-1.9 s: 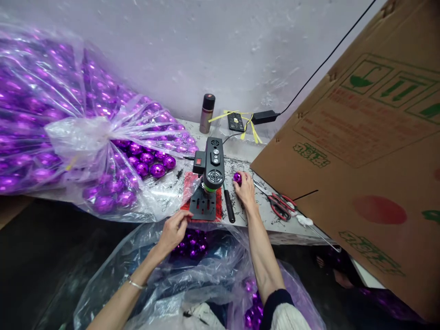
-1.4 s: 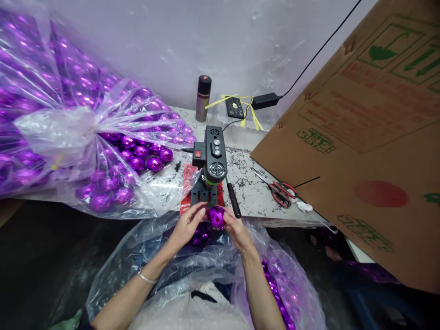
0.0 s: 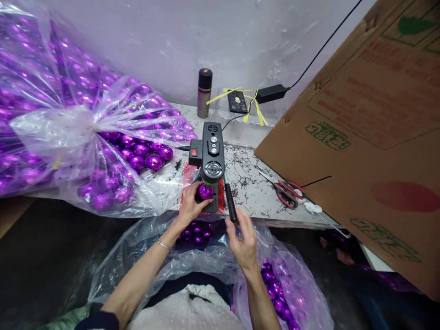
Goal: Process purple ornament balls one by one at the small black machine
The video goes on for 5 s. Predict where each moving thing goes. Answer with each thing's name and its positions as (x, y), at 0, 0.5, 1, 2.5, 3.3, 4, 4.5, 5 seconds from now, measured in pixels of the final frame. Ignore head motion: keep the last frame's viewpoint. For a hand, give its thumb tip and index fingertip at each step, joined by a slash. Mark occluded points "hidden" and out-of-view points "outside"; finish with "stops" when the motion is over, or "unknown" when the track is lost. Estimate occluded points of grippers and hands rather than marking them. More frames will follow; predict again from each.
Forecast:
black machine lever handle: (231, 204) (227, 213) (225, 215) (230, 209) (232, 209) (231, 209) (232, 210) (227, 214)
purple ornament ball: (154, 162) (154, 162) (154, 162) (154, 162) (174, 185) (205, 189) stops
left hand: (212, 198)/(204, 183) (212, 198)/(206, 184) (213, 198)/(206, 184) (190, 219)/(186, 200) (176, 181)/(176, 174) (211, 196)/(204, 182) stops
right hand: (228, 222)/(229, 207) (223, 204)/(215, 209) (224, 209)/(216, 213) (225, 198)/(218, 211) (225, 196)/(217, 209) (225, 197)/(216, 208) (225, 198)/(216, 209) (222, 206)/(214, 211)

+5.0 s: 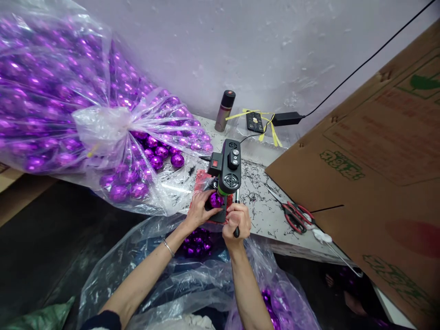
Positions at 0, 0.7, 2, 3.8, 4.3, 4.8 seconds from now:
black machine lever handle: (236, 225) (230, 224) (246, 218) (243, 212) stops
purple ornament ball: (177, 160) (177, 160) (188, 183) hidden hidden hidden
left hand: (219, 207)/(215, 191) (219, 207)/(215, 192) (195, 185)/(188, 172) (186, 183)/(187, 177) (170, 158)/(166, 147) (169, 172)/(172, 166)
right hand: (234, 215)/(225, 220) (232, 218)/(223, 221) (242, 203)/(233, 216) (278, 281)/(286, 281) unknown

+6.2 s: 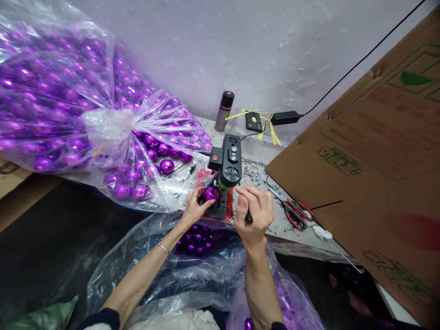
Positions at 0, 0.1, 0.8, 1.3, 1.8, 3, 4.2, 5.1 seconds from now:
black machine lever handle: (247, 211) (247, 212) (238, 217) (235, 220) (230, 218) (240, 215) (247, 210) (246, 214)
purple ornament ball: (186, 156) (186, 156) (186, 156) (186, 156) (186, 156) (191, 157) (215, 199) (216, 196)
left hand: (214, 200)/(207, 189) (216, 202)/(209, 191) (221, 205)/(216, 190) (221, 205)/(216, 190) (220, 205)/(216, 190) (197, 164)/(193, 156) (219, 208)/(217, 191) (220, 205)/(218, 189)
right hand: (241, 197)/(234, 191) (241, 198)/(233, 191) (234, 202)/(227, 209) (233, 208)/(226, 213) (230, 210)/(224, 214) (238, 201)/(228, 211) (242, 193)/(231, 203) (241, 195)/(232, 207)

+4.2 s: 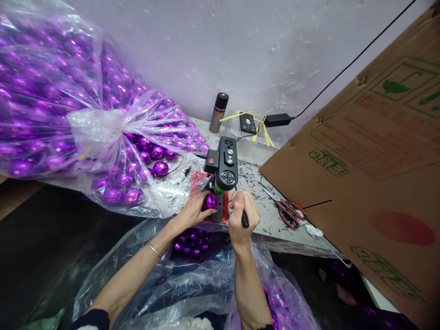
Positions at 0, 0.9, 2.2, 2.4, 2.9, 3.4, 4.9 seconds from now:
black machine lever handle: (244, 214) (243, 217) (232, 222) (229, 221) (241, 215) (236, 218) (244, 217)
purple ornament ball: (211, 202) (213, 199) (212, 199) (212, 199) (207, 214) hidden hidden
purple ornament ball: (160, 169) (160, 169) (160, 169) (160, 169) (160, 169) hidden (214, 199)
left hand: (215, 210)/(213, 193) (217, 208)/(214, 191) (217, 207)/(214, 192) (217, 207)/(214, 191) (212, 225)/(207, 201) (169, 173)/(171, 160) (217, 206)/(213, 190)
right hand: (239, 197)/(229, 206) (239, 199)/(229, 210) (231, 211)/(222, 215) (229, 213)/(220, 216) (238, 198)/(228, 210) (234, 203)/(225, 213) (238, 198)/(229, 210)

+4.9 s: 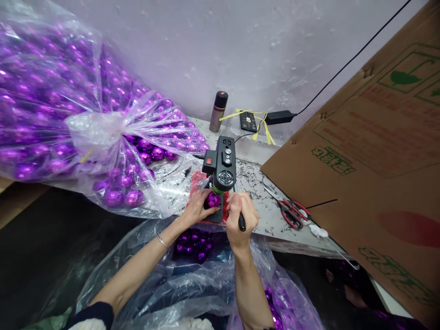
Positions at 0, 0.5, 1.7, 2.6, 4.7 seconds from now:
black machine lever handle: (241, 217) (232, 224) (243, 216) (233, 221) (238, 210)
left hand: (217, 206)/(213, 190) (216, 208)/(213, 192) (217, 212)/(213, 193) (179, 161)/(174, 153) (171, 160)/(163, 152)
right hand: (235, 198)/(226, 210) (230, 208)/(221, 215) (236, 201)/(228, 213) (231, 205)/(222, 216) (279, 291)/(277, 285)

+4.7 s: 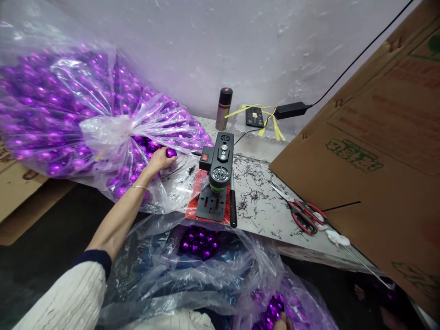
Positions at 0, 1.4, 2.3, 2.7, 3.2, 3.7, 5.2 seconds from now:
black machine lever handle: (233, 209) (233, 209) (230, 223) (230, 224) (226, 225) (235, 219) (237, 214)
purple ornament ball: (170, 154) (208, 201) (209, 197) (209, 197) (208, 199) (193, 227) hidden
purple ornament ball: hidden (161, 152) (161, 152) (161, 152) (161, 152) (161, 152) (210, 197)
left hand: (176, 159)/(169, 151) (216, 210)/(212, 193) (220, 207)/(214, 190) (220, 207)/(215, 190) (221, 206)/(215, 189) (192, 196)/(193, 183) (214, 205)/(211, 190)
right hand: (289, 302)/(288, 294) (259, 239)/(258, 232) (225, 214)/(220, 220) (226, 217)/(221, 222) (225, 215)/(219, 222) (231, 205)/(221, 217) (232, 197)/(223, 214)

